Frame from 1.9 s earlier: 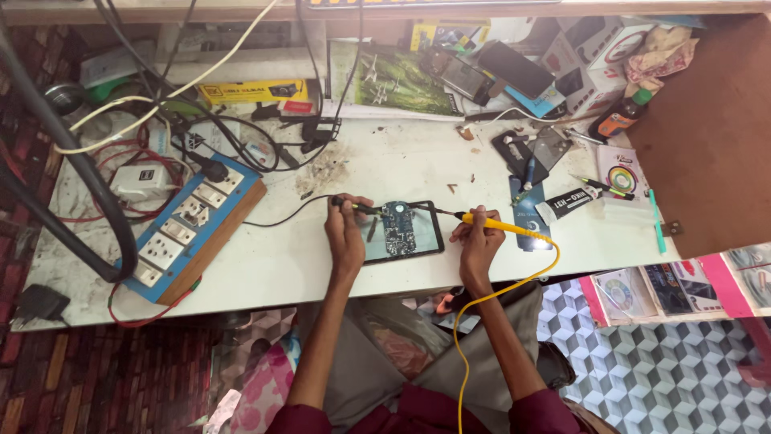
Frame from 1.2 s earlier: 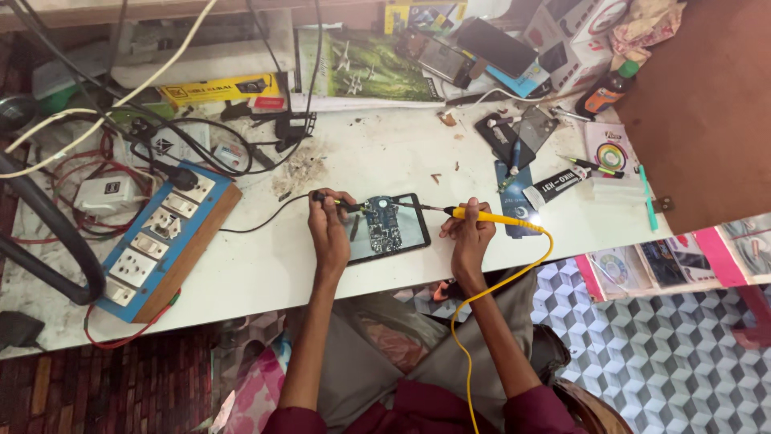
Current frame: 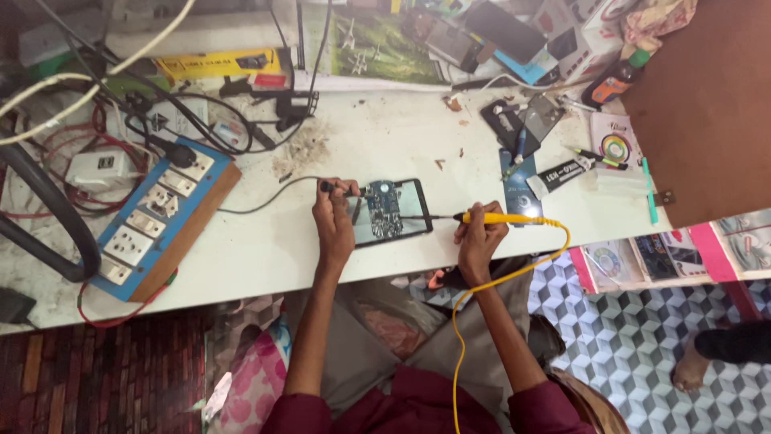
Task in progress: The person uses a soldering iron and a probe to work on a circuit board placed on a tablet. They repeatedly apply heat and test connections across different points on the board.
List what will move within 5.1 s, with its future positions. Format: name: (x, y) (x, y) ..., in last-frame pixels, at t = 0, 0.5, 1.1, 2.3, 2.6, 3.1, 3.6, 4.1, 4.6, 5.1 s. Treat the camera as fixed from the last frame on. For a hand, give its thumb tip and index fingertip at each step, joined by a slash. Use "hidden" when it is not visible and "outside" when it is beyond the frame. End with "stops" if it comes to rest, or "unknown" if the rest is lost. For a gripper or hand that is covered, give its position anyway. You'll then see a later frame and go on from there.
yellow soldering iron: (477, 218) (478, 217) (479, 216) (464, 208) (478, 202) (477, 209) stops
right hand: (479, 203)/(474, 219) (478, 202)/(474, 218) (480, 201)/(474, 217) (446, 195)/(456, 220) (479, 188)/(472, 203) (480, 193)/(475, 212) stops

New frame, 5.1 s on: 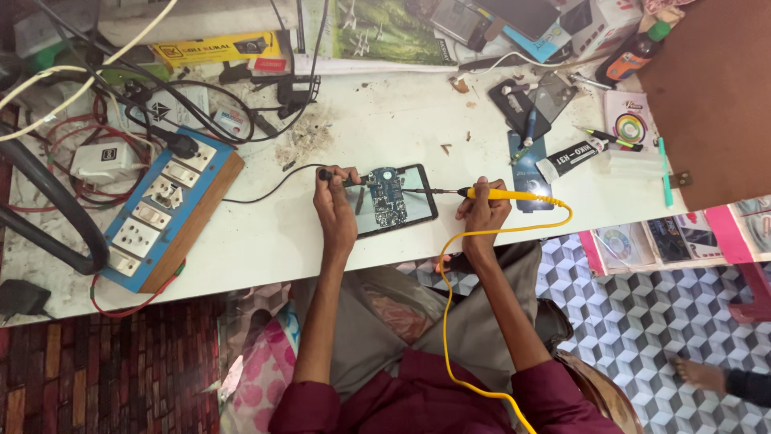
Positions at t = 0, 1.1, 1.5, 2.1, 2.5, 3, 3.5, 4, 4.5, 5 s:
right hand: (484, 177)/(478, 195) (466, 179)/(462, 176) (469, 179)/(464, 175) (472, 180)/(466, 176) (481, 178)/(465, 175) (478, 177)/(465, 174) (490, 175)/(471, 179) (479, 175)/(472, 183) (479, 184)/(474, 200) (475, 187)/(470, 199)

